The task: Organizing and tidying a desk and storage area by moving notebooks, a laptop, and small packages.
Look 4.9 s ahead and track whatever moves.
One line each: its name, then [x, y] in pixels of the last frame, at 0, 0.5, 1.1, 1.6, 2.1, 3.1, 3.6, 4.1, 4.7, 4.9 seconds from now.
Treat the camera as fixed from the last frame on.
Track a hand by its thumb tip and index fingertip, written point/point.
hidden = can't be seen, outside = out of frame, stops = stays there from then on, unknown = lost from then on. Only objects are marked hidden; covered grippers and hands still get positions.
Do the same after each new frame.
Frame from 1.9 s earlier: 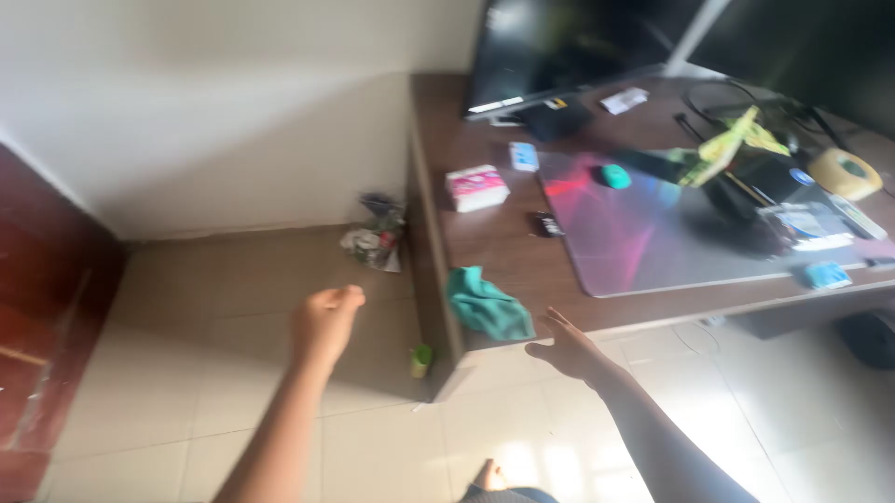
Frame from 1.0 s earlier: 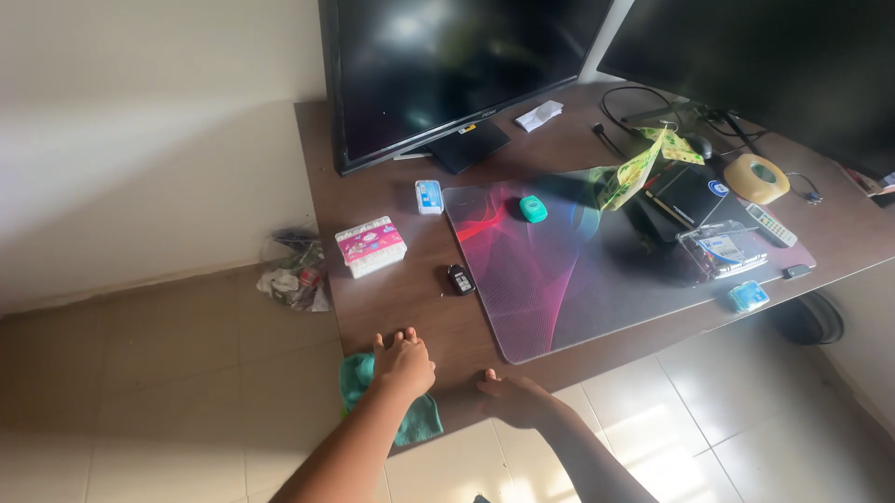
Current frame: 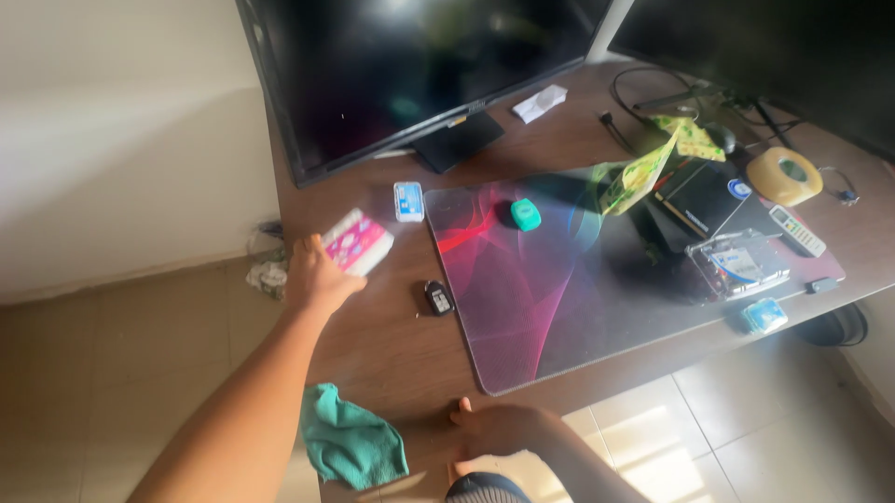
pink and white cotton swab box: [355, 245] [446, 228] [451, 245] [473, 258] [467, 271] [571, 315] stops
black notebook with red pen: [705, 197] [705, 197] [705, 197] [705, 197] [705, 197] [705, 197] [694, 204] [692, 208] [781, 164] [685, 179]
left hand: [359, 284]/[319, 240] [446, 287]/[403, 199] [423, 219]/[431, 226] [448, 228]/[441, 219] [440, 231]/[439, 224] [520, 200]/[510, 198] [636, 189]/[622, 190] [639, 189]/[622, 193] [739, 218]/[706, 219] [718, 184]/[701, 190]
right hand: [472, 462]/[462, 440] [497, 221]/[466, 219] [492, 214]/[468, 219] [491, 238]/[469, 227] [486, 246]/[471, 226] [679, 194]/[684, 184] [692, 221]/[716, 184] [716, 206]/[746, 200] [869, 162]/[856, 167] [754, 202]/[740, 206]

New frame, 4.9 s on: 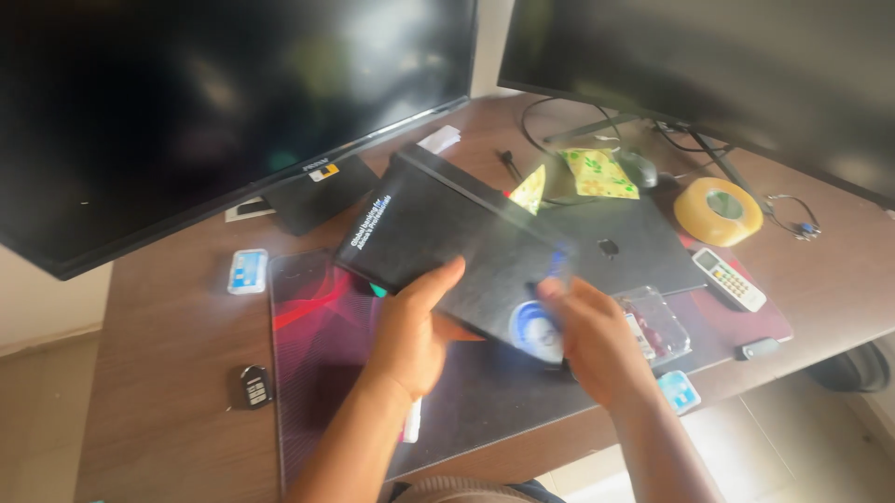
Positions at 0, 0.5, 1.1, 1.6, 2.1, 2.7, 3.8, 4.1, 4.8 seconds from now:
black notebook with red pen: [454, 256] [425, 302] [325, 260] [408, 287] [352, 255] [361, 266] [433, 311] [424, 295] [488, 388]
left hand: [455, 272]/[472, 270] [373, 267]/[403, 249] [290, 267]/[308, 247] [402, 266]/[418, 251] [332, 255]/[354, 251] [303, 260]/[314, 232] [369, 269]/[418, 248] [374, 265]/[407, 258] [483, 330]/[494, 329]
right hand: [559, 278]/[562, 278] [358, 311]/[360, 193] [397, 371]/[394, 270] [398, 244]/[392, 150] [505, 232]/[497, 187] [467, 263]/[443, 264] [384, 259]/[378, 185] [430, 258]/[459, 185] [439, 240]/[442, 231]

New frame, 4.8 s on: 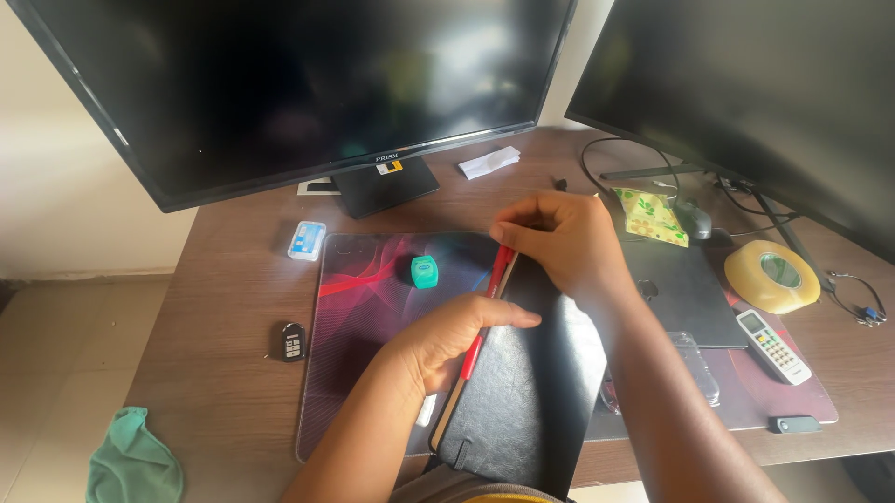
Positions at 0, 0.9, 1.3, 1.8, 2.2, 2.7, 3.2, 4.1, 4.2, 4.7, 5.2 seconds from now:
black notebook with red pen: [524, 370] [283, 312] outside outside hidden hidden hidden outside outside outside outside
left hand: [529, 317]/[536, 323] [170, 270]/[239, 249] outside unknown
right hand: [502, 232]/[505, 226] [323, 274]/[317, 260] outside outside unknown

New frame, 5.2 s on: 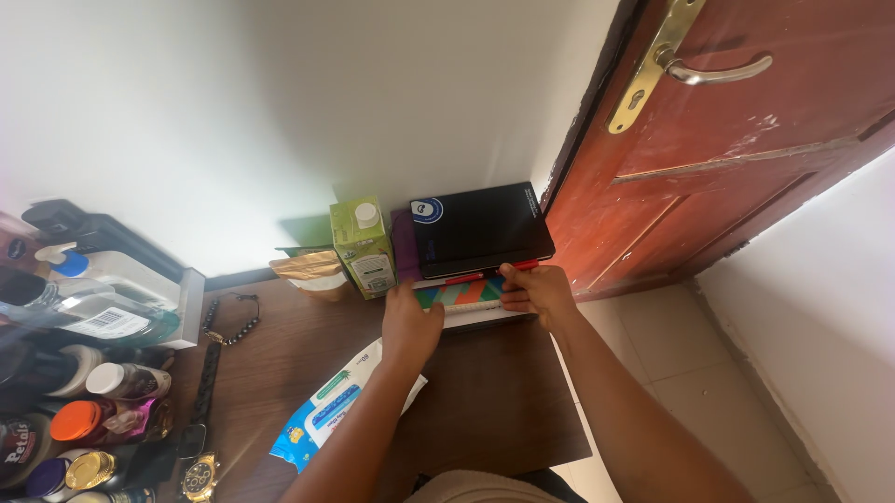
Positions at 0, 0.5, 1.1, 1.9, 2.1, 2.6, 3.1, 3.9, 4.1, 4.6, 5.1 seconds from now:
black notebook with red pen: [480, 231] [481, 230] [463, 232] [456, 240] [456, 240] [456, 240] hidden hidden hidden hidden hidden
left hand: [437, 305]/[415, 280] [432, 285]/[395, 269] [427, 290]/[392, 271] [401, 328]/[385, 312] [382, 384]/[369, 364] [510, 460]/[527, 485] unknown
right hand: [503, 264]/[509, 281] [520, 263]/[529, 236] [506, 263]/[518, 238] [459, 279]/[475, 225] [495, 307]/[508, 265] outside unknown

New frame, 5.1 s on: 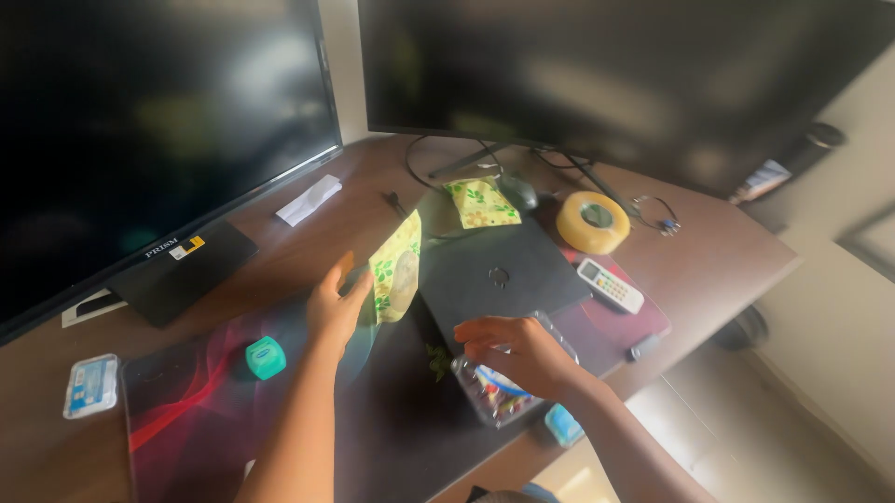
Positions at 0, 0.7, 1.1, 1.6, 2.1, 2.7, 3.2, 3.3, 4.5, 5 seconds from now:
yellow leaf-print pouch of brownish powder: [396, 268] [430, 245] [441, 285] [457, 327] [426, 279] [407, 250] [322, 239] [329, 247] [352, 317] [352, 317]
yellow leaf-print pouch with handwriting: [482, 203] [482, 203] [482, 203] [482, 203] [482, 203] [482, 203] [482, 203] [484, 199] [507, 237] [434, 233]
left hand: [371, 276]/[346, 254] [423, 233]/[408, 222] [457, 233]/[428, 204] [456, 252]/[444, 255] [388, 305]/[367, 306] [363, 239]/[342, 243] [268, 200]/[268, 211] [268, 207]/[269, 214] [489, 223]/[487, 229] [410, 223]/[406, 212]
right hand: [475, 355]/[459, 334] [535, 237]/[496, 232] [534, 265]/[531, 274] [501, 295]/[500, 302] [488, 273]/[486, 281] [466, 265]/[463, 275] [498, 228]/[473, 194] [494, 230]/[474, 202] [522, 166]/[517, 149] [511, 233]/[490, 239]

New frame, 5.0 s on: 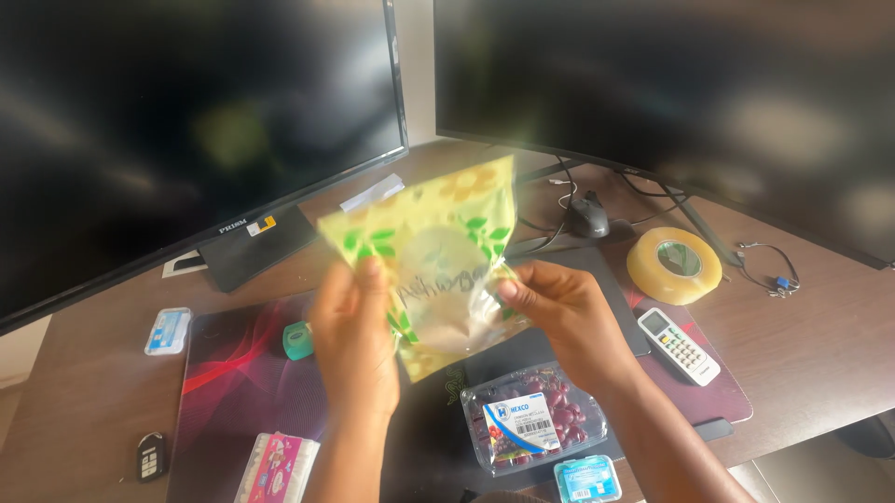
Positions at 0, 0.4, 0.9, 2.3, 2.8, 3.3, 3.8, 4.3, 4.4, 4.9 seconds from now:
yellow leaf-print pouch of brownish powder: [325, 342] [325, 342] [325, 342] [325, 342] [325, 342] [325, 342] [325, 342] [325, 342] [325, 342] [376, 323]
yellow leaf-print pouch with handwriting: [434, 265] [466, 326] [447, 319] [468, 254] [452, 283] [430, 336] [413, 340] [223, 413] [106, 492] outside
left hand: [375, 264]/[381, 249] [476, 324]/[461, 279] [439, 255]/[429, 251] [400, 245]/[443, 252] [387, 249]/[375, 219] [410, 272]/[409, 262] [349, 309]/[313, 259] [201, 469]/[228, 480] outside outside
right hand: [506, 287]/[487, 286] [500, 324]/[497, 327] [506, 342]/[501, 341] [465, 368]/[446, 349] [465, 394]/[455, 364] [498, 384]/[478, 344] [508, 379]/[496, 366] [475, 295]/[476, 269] [445, 294]/[472, 238] [429, 274]/[423, 274]

